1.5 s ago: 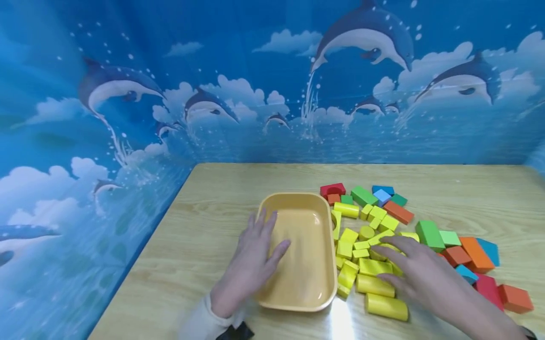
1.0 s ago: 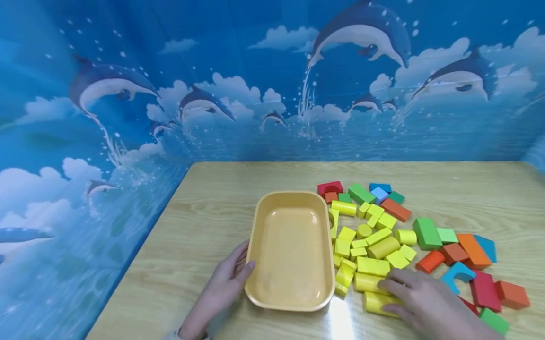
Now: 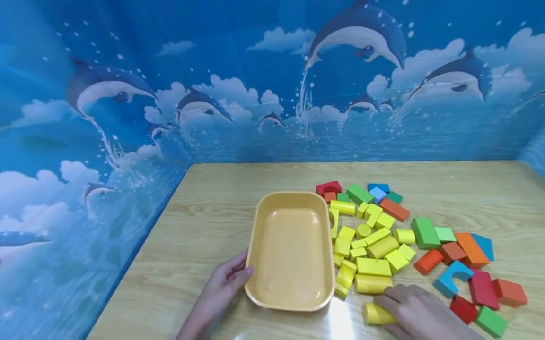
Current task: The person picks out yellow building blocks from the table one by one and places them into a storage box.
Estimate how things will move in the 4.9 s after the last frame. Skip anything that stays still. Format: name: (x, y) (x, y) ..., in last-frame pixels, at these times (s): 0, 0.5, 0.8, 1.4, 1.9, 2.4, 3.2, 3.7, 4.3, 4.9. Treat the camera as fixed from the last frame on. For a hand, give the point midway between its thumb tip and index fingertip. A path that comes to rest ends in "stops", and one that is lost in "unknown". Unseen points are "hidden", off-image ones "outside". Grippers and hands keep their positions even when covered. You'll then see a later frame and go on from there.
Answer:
long yellow cylinder block: (382, 314) (369, 288) (342, 269) (304, 282) (307, 293) (303, 302) stops
long yellow cylinder block: (373, 284) (373, 284) (373, 284) (373, 284) (373, 284) (372, 287) (371, 290) (375, 271) (286, 274) (275, 296)
right hand: (377, 320) (364, 293) (338, 273) (304, 284) (308, 286) (320, 273) (373, 296) (373, 279) (287, 279) (278, 302)

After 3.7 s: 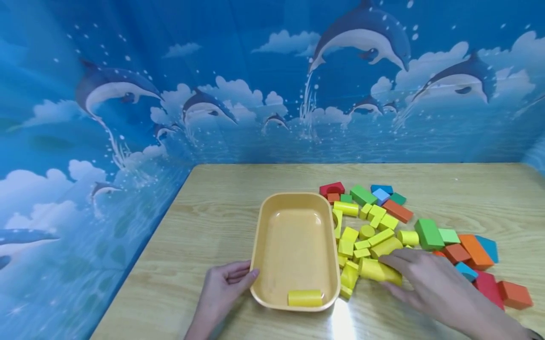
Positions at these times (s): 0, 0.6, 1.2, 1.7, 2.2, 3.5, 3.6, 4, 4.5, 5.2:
long yellow cylinder block: (380, 271) (291, 273) (279, 296) stops
large yellow rectangular block: (377, 268) (377, 268) (377, 268) (377, 268) (377, 269) (383, 259) (382, 248) (320, 253) (290, 274) (286, 281)
right hand: (377, 280) (292, 279) (282, 301) (287, 294) (363, 268) (376, 263) (373, 253) (316, 256) (285, 277) (287, 271)

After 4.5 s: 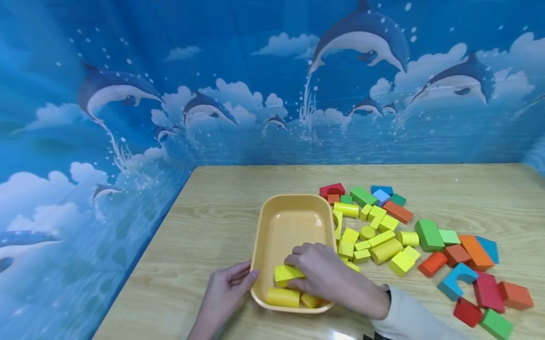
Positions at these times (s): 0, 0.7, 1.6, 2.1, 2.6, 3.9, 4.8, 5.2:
yellow cube block: (402, 263) (402, 263) (401, 264) (392, 256) (312, 259) (308, 274) stops
long yellow cylinder block: (387, 250) (387, 250) (387, 250) (387, 250) (387, 250) (386, 254) (356, 244) (326, 251)
right hand: (285, 277) (287, 272) (406, 265) (389, 259) (311, 263) (389, 255) (358, 243) (320, 250)

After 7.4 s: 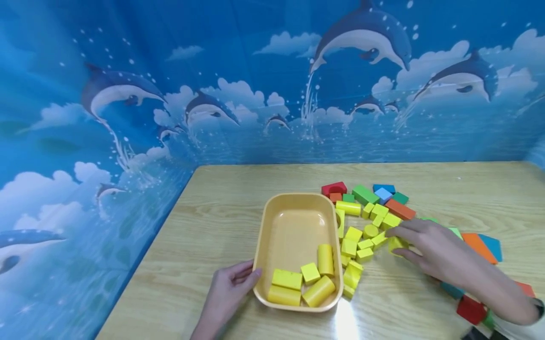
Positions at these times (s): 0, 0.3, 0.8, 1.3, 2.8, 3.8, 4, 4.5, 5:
small yellow square block: (397, 244) (330, 236) (298, 251) (272, 263) stops
short yellow cylinder block: (411, 237) (411, 237) hidden hidden (409, 236) (285, 261) stops
right hand: (387, 248) (321, 240) (269, 260) (270, 256) (402, 238) (277, 259) (277, 260) (310, 233) (384, 239)

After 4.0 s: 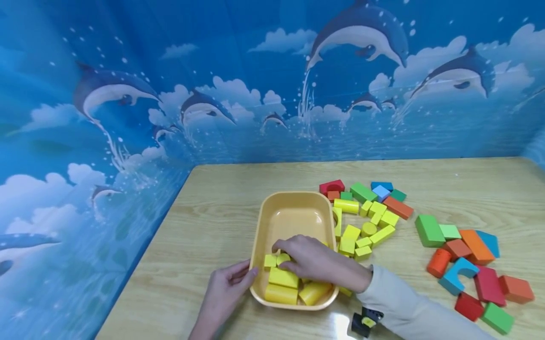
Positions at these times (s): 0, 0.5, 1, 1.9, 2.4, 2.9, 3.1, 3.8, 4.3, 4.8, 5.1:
thin yellow bar block: (381, 235) (381, 235) (382, 238) (297, 255) stops
yellow cube block: (389, 219) (389, 219) (389, 219) (389, 219) (389, 219) (390, 221) (390, 222) (390, 220) (363, 213) (308, 248) (306, 253)
right hand: (275, 260) (308, 232) (382, 237) (296, 248) (296, 251) (346, 223) (377, 223) (387, 220) (359, 216) (310, 255) (308, 258)

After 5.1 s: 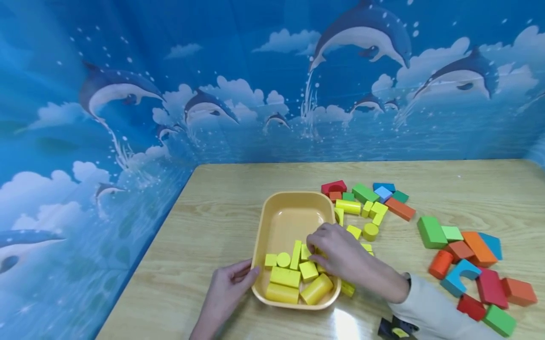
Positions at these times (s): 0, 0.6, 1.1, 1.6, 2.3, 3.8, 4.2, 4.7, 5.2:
short yellow cylinder block: (370, 231) (371, 234) (373, 236) (371, 234) (286, 241) (287, 246) stops
small yellow rectangular block: (367, 247) (367, 247) (367, 247) (367, 247) (367, 247) (363, 247) (364, 249) (369, 229) (279, 235)
right hand: (310, 257) (344, 227) (370, 237) (364, 234) (281, 243) (361, 252) (359, 254) (362, 235) (277, 236)

